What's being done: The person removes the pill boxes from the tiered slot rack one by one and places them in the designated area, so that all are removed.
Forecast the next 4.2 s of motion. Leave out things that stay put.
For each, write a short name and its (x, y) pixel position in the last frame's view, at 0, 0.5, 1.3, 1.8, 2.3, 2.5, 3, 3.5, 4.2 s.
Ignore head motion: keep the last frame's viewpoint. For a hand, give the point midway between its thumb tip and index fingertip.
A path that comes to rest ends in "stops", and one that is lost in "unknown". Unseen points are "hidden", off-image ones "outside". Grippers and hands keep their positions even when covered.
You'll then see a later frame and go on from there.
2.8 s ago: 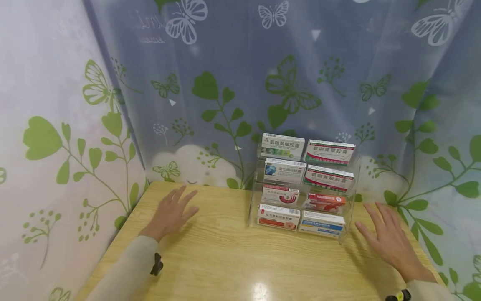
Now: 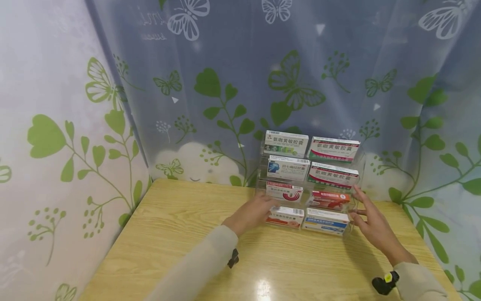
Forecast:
white medicine box with red band: (284, 217) (286, 212) (243, 178) (202, 176) (184, 187) (180, 191) (174, 202) (172, 206) (172, 206)
left hand: (274, 207) (274, 202) (232, 170) (195, 167) (180, 174) (177, 179) (171, 190) (168, 193) (170, 189)

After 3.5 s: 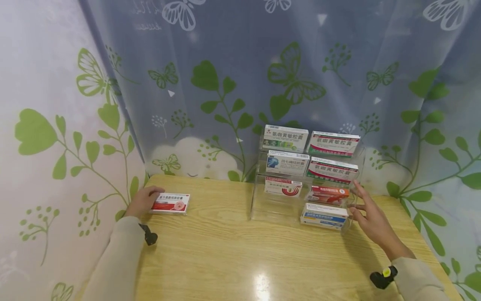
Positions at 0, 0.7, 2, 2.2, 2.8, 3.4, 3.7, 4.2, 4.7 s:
white and blue medicine box with yellow stripe: (324, 217) (324, 217) (324, 217) (324, 217) (324, 217) (324, 216) (318, 211) (296, 199) (246, 170)
left hand: (166, 190) (167, 185) (271, 176) (285, 183) (309, 202) (310, 207) (302, 201) (279, 186) (231, 159)

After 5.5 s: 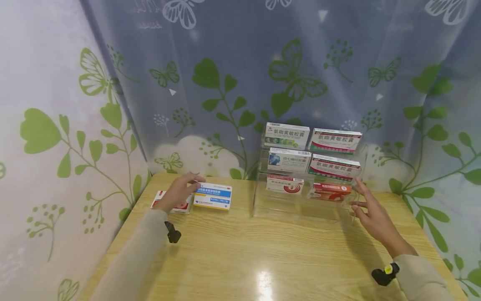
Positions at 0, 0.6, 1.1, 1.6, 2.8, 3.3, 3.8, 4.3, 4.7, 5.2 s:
left hand: (205, 181) (204, 187) (202, 198) (198, 204) (205, 194) (232, 176) (262, 173) (277, 180) stops

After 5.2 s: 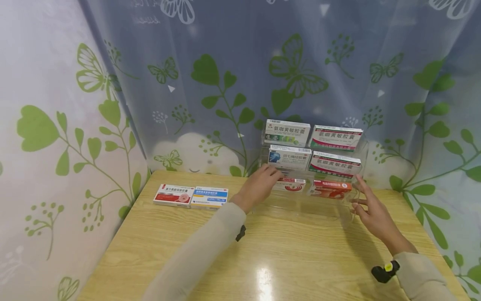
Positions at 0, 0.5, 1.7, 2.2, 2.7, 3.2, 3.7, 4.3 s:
white medicine box with red arcs: (287, 184) (285, 171) (172, 197) (169, 213) stops
left hand: (276, 177) (274, 166) (168, 187) (167, 201) (167, 199) stops

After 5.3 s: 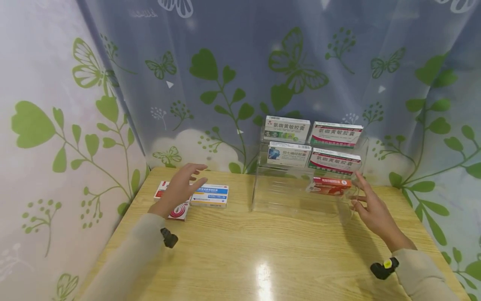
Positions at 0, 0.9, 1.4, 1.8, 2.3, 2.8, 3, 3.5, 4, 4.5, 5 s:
red-orange medicine box: (330, 186) (330, 186) (330, 186) (331, 186) (327, 183) (304, 174) (288, 173) (233, 186) (205, 209) (204, 212) (204, 215)
left hand: (210, 172) (284, 166) (309, 175) (317, 181) (314, 179) (292, 167) (275, 165) (224, 176) (199, 195) (198, 198) (198, 200)

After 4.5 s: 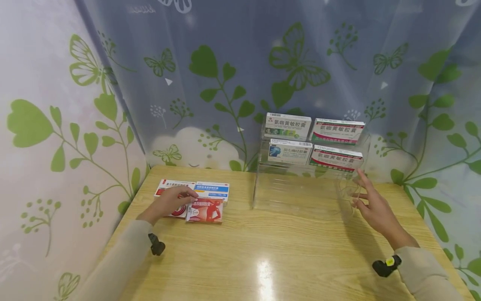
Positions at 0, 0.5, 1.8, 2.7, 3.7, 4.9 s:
left hand: (199, 196) (199, 198) (204, 213) (216, 182) (274, 145) (280, 149)

